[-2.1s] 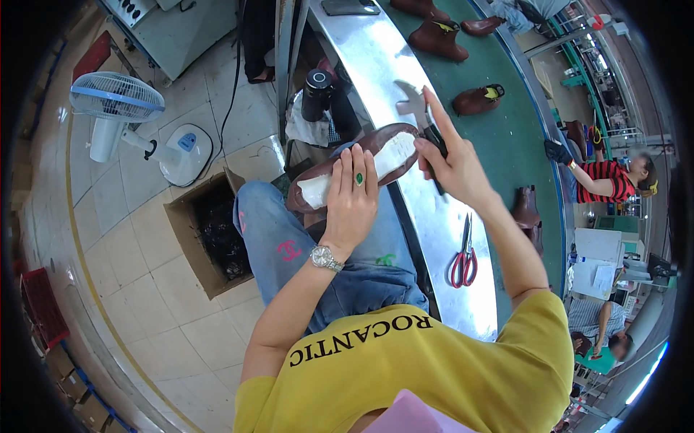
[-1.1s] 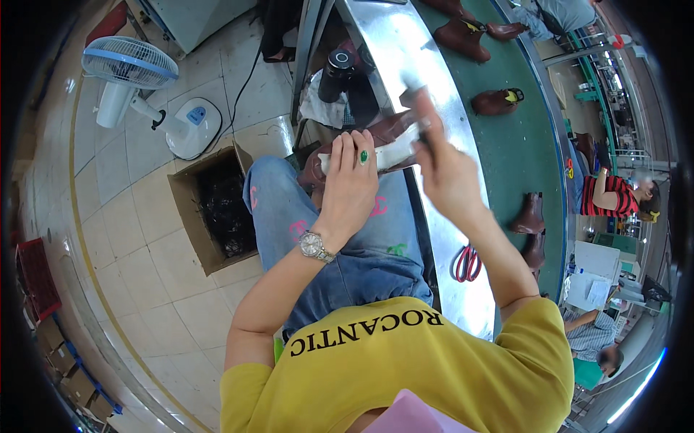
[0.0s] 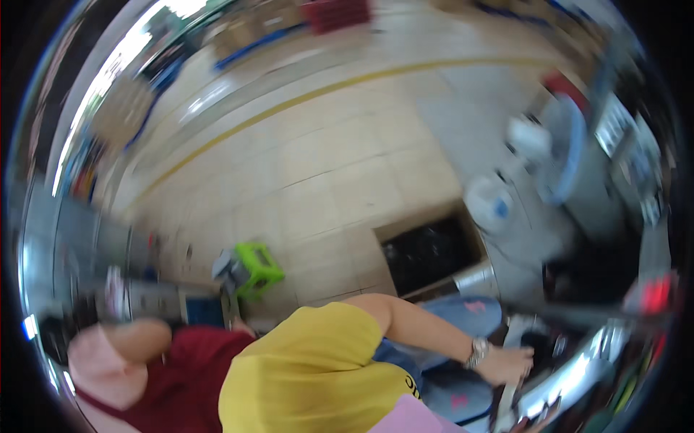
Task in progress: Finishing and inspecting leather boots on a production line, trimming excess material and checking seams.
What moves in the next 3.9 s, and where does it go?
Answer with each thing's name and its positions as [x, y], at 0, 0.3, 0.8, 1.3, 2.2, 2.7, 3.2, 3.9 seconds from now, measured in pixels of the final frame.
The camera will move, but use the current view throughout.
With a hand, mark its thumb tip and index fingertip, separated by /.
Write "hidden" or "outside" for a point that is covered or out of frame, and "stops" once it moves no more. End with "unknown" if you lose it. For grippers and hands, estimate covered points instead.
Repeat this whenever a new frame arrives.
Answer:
brown leather ankle boot: [512, 373] [505, 375] [471, 375] [470, 384] [459, 378] [464, 369] [467, 370] [469, 376]
green-handled lasting pliers: hidden hidden [496, 403] [459, 402] [517, 368] [489, 372] [487, 369] [455, 372]
left hand: [506, 383]/[510, 379] [483, 400]/[511, 363] [485, 366]/[477, 362] [490, 368]/[496, 363] [480, 377]/[496, 356] [470, 360]/[477, 359] [467, 365]/[476, 355] [431, 398]/[449, 386]
right hand: [521, 416]/[554, 400] [499, 427]/[529, 404] [474, 418]/[494, 390] [453, 417]/[482, 392] [499, 387]/[531, 361] [479, 391]/[509, 357] [480, 395]/[501, 359] [459, 413]/[473, 374]

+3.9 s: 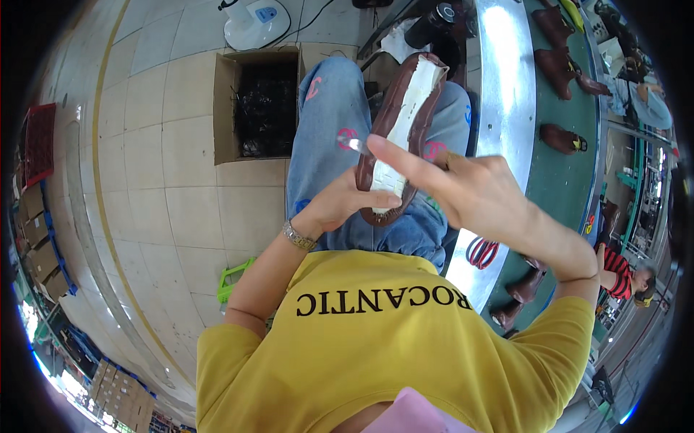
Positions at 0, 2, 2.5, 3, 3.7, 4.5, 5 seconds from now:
brown leather ankle boot: [400, 139] [419, 139] [431, 151] [416, 136] [417, 122] [546, 227] [545, 238]
green-handled lasting pliers: [382, 155] [493, 155] [495, 162] stops
brown leather ankle boot: [563, 139] [563, 139] [563, 139] [563, 139] [563, 139] [563, 139] [565, 160]
left hand: [399, 201]/[400, 166] [403, 192]/[401, 107] [434, 207]/[403, 130] [420, 197]/[409, 129] [334, 120]/[338, 53] [449, 133]/[442, 100] [415, 158]/[419, 117]
right hand: [440, 184]/[380, 147] [480, 156]/[496, 135] [419, 133]/[428, 112] [403, 127]/[413, 107] [423, 188]/[447, 123] [532, 230]/[541, 237] [553, 153]/[556, 158]

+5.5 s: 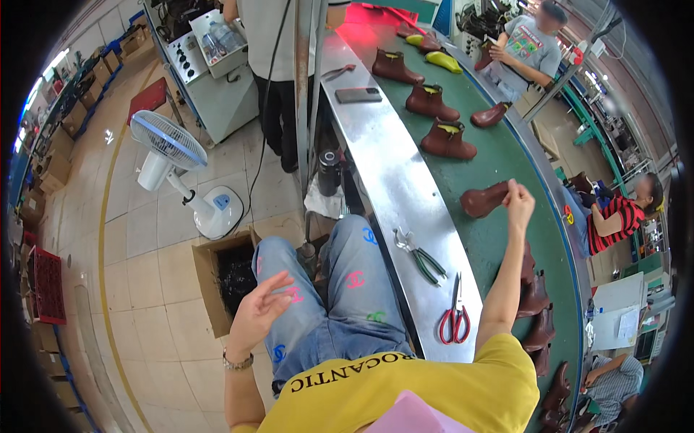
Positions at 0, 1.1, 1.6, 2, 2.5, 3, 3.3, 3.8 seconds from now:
green-handled lasting pliers: [418, 253] hidden [415, 243] [338, 226] [320, 203] [337, 208] [342, 237] [352, 241]
brown leather ankle boot: [487, 199] [327, 267] [299, 289] [322, 278] [321, 271] stops
left hand: [291, 301]/[286, 272] [337, 316]/[313, 264] [290, 270]/[296, 270] [305, 254]/[293, 238] [295, 232]/[296, 219] [295, 235]/[295, 224] [296, 236]/[296, 226] [301, 225]/[305, 222]
right hand: [511, 181]/[506, 191] [356, 224]/[354, 216] [419, 254]/[423, 239] [334, 229]/[332, 208] [320, 220]/[309, 213] [335, 226]/[328, 196] [351, 250]/[341, 227] [355, 255]/[343, 228]

